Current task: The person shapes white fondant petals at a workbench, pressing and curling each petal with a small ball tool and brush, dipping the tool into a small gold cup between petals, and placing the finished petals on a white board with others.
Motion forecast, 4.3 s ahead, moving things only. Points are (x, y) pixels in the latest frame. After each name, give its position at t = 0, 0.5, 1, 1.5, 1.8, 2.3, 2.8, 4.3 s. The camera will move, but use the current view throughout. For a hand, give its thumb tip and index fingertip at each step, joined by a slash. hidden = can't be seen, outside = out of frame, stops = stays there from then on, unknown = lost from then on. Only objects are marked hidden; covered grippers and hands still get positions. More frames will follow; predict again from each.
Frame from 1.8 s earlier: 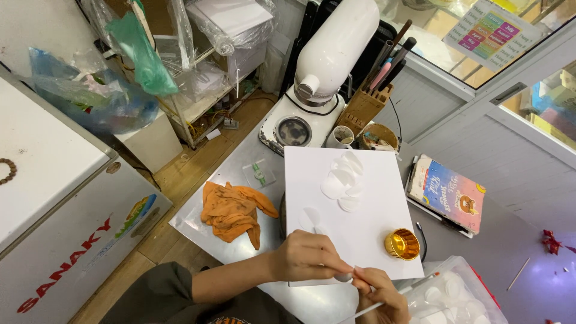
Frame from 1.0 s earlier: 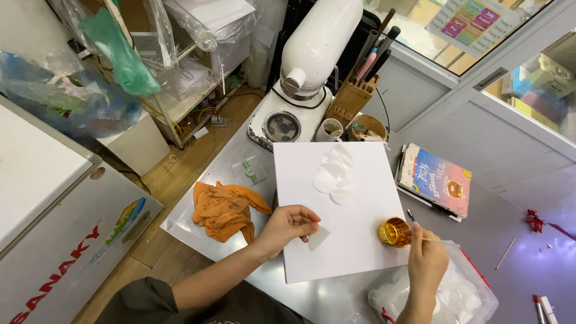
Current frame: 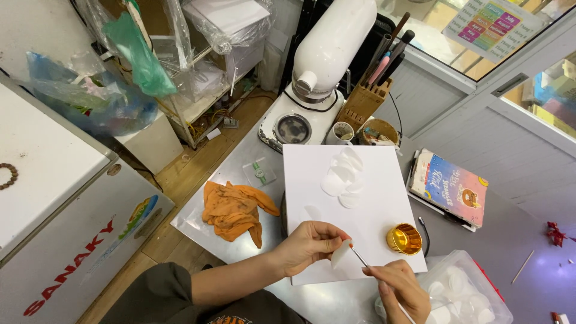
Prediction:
thin white paintbrush: (383, 283) (436, 269) (396, 291) (380, 303) (388, 290) (375, 275) (407, 275) (387, 267)
white layered petal piece: (341, 254) (336, 248) (343, 251) (341, 250) (343, 251) (348, 284) (371, 287) (363, 244)
left hand: (340, 239)/(348, 241) (335, 236)/(343, 237) (341, 238)/(349, 239) (341, 237)/(349, 239) (342, 238)/(349, 240) (351, 270)/(351, 264) (332, 184)/(334, 174) (360, 253)/(360, 243)
right hand: (380, 282)/(374, 267) (423, 261)/(424, 264) (424, 300)/(409, 280) (402, 305)/(382, 288) (410, 303)/(389, 280) (356, 284)/(357, 266) (379, 292)/(387, 290) (366, 253)/(372, 248)

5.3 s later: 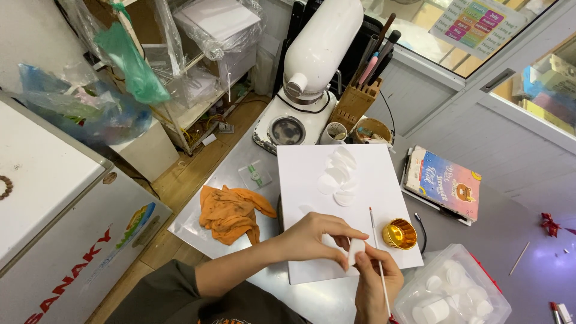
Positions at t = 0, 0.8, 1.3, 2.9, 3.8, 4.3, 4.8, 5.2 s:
thin white paintbrush: (380, 262) (382, 270) (383, 282) hidden outside (510, 271) (442, 260) (371, 248)
white layered petal piece: (356, 251) (358, 265) (358, 268) hidden hidden hidden hidden hidden
white layered petal piece: hidden hidden hidden hidden hidden hidden (316, 184) (342, 237)
left hand: (347, 255)/(359, 239) (347, 283)/(368, 247) (342, 283)/(367, 255) (302, 237)/(307, 217) (314, 223)/(314, 215) (315, 197)/(314, 182) (318, 194)/(311, 188) (338, 235)/(333, 227)
right hand: (358, 255)/(362, 248) (361, 271)/(367, 263) (369, 276)/(370, 277) unknown

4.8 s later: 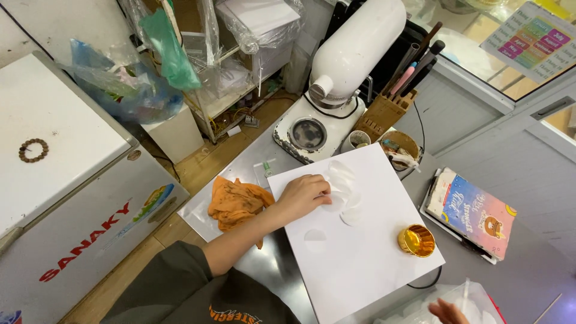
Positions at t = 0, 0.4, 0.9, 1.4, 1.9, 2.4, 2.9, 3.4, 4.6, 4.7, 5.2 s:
thin white paintbrush: (458, 296) (379, 270) (386, 278) (395, 287) (378, 279) (383, 285) (396, 293) (397, 296) (408, 310) stops
white layered petal piece: (329, 193) (349, 253) (356, 259) (369, 265) (353, 250) (365, 274) (373, 275) (366, 282) (357, 263) (360, 268) (349, 259)
left hand: (330, 204)/(324, 196) (344, 252)/(340, 242) (349, 252)/(349, 247) (337, 194)/(332, 184) (353, 241)/(356, 232) (356, 258)/(365, 256) (357, 290)/(363, 277) (350, 294)/(366, 276) (341, 252)/(360, 252) (344, 258)/(362, 258) (335, 250)/(352, 248)

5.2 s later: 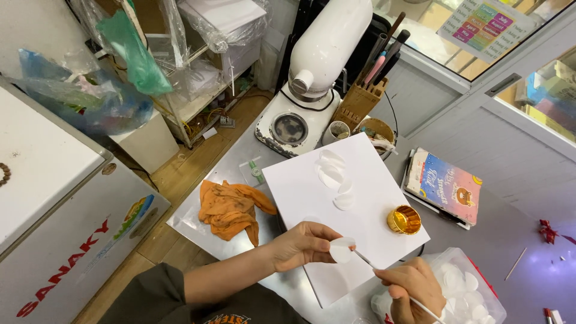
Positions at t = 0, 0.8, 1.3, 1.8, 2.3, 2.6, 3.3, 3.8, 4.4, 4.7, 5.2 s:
thin white paintbrush: (400, 289) (376, 249) (378, 281) (374, 274) (371, 278) (374, 278) (374, 277) (426, 263) (393, 284) (390, 286) (393, 292)
white layered petal piece: (342, 249) (334, 234) (349, 236) (348, 247) (346, 257) (348, 258) (346, 266) (336, 233) (340, 248) (343, 255) (342, 256)
white folded petal: (344, 202) (350, 228) (370, 250) hidden hidden hidden hidden hidden hidden hidden hidden
left hand: (329, 243)/(343, 239) (323, 242)/(333, 223) (337, 245)/(343, 225) (332, 254)/(341, 234) (329, 269)/(342, 253) (333, 266)/(344, 253) (344, 276)/(344, 257) (332, 228)/(333, 223) (335, 236)/(336, 233) (338, 243)/(340, 240) (338, 244)/(339, 241)
right hand: (395, 282)/(385, 268) (347, 239)/(371, 240) (355, 253)/(378, 264) (343, 260)/(366, 263) (340, 271)/(364, 266) (340, 267)/(366, 266) (336, 275)/(358, 274) (427, 255)/(416, 238) (398, 286)/(395, 269) (389, 286)/(383, 268) (389, 292)/(379, 277)

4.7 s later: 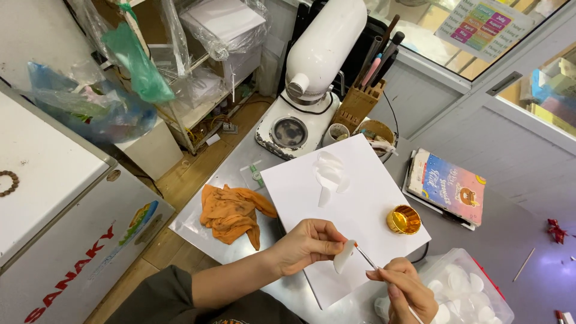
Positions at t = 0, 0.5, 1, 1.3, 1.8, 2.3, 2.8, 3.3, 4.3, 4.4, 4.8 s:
thin white paintbrush: (392, 286) (394, 292) (388, 303) (396, 289) (382, 300) (387, 281) (388, 290) (377, 274) (379, 283) (378, 285) (373, 282)
white layered petal piece: (344, 256) (343, 257) (343, 256) (343, 258) (344, 248) (369, 269) (366, 269) (353, 244) (353, 251) (354, 253) (357, 261)
white folded petal: hidden hidden hidden hidden hidden hidden (338, 173) (349, 219) (354, 248) hidden hidden
left hand: (338, 243)/(340, 240) (338, 244)/(339, 241) (338, 244)/(340, 242) (338, 246)/(340, 244) (339, 241)/(344, 235) (345, 247)/(345, 238) (334, 180)/(334, 173) (342, 217)/(341, 212) (356, 248)/(357, 239) (356, 250)/(359, 239) (360, 257)/(359, 249)
right hand: (391, 286)/(384, 269) (391, 292)/(381, 277) (383, 298)/(372, 286) (395, 289)/(385, 273) (385, 304)/(371, 285) (374, 274)/(375, 273) (374, 276)/(376, 276) (362, 254)/(364, 251) (362, 258)/(367, 254) (362, 259)/(368, 255) (356, 264)/(363, 254)

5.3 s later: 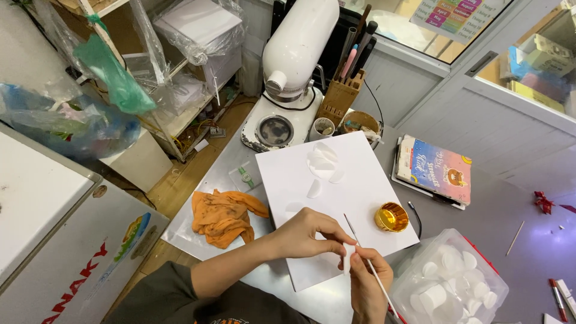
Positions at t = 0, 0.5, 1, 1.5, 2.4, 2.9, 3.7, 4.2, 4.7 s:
thin white paintbrush: (372, 266) (381, 275) (382, 282) (403, 298) (507, 274) (461, 261) (386, 240) (371, 247) (372, 249)
white square board: (333, 203) (333, 203) (333, 203) (333, 203) (341, 201) (342, 215) (334, 212) stops
white layered petal piece: (348, 257) (355, 260) (361, 272) (384, 287) (490, 261) hidden hidden hidden hidden
left hand: (342, 254)/(350, 243) (350, 281)/(362, 247) (347, 287)/(364, 260) (377, 295)/(395, 274) (351, 243)/(350, 216) (318, 188)/(309, 177) (317, 189)/(321, 176) (316, 186)/(320, 175) (316, 186)/(312, 182)
right hand: (355, 255)/(353, 249) (361, 265)/(367, 258) (368, 282)/(373, 282) (385, 297)/(393, 295) (488, 267)/(501, 270) unknown

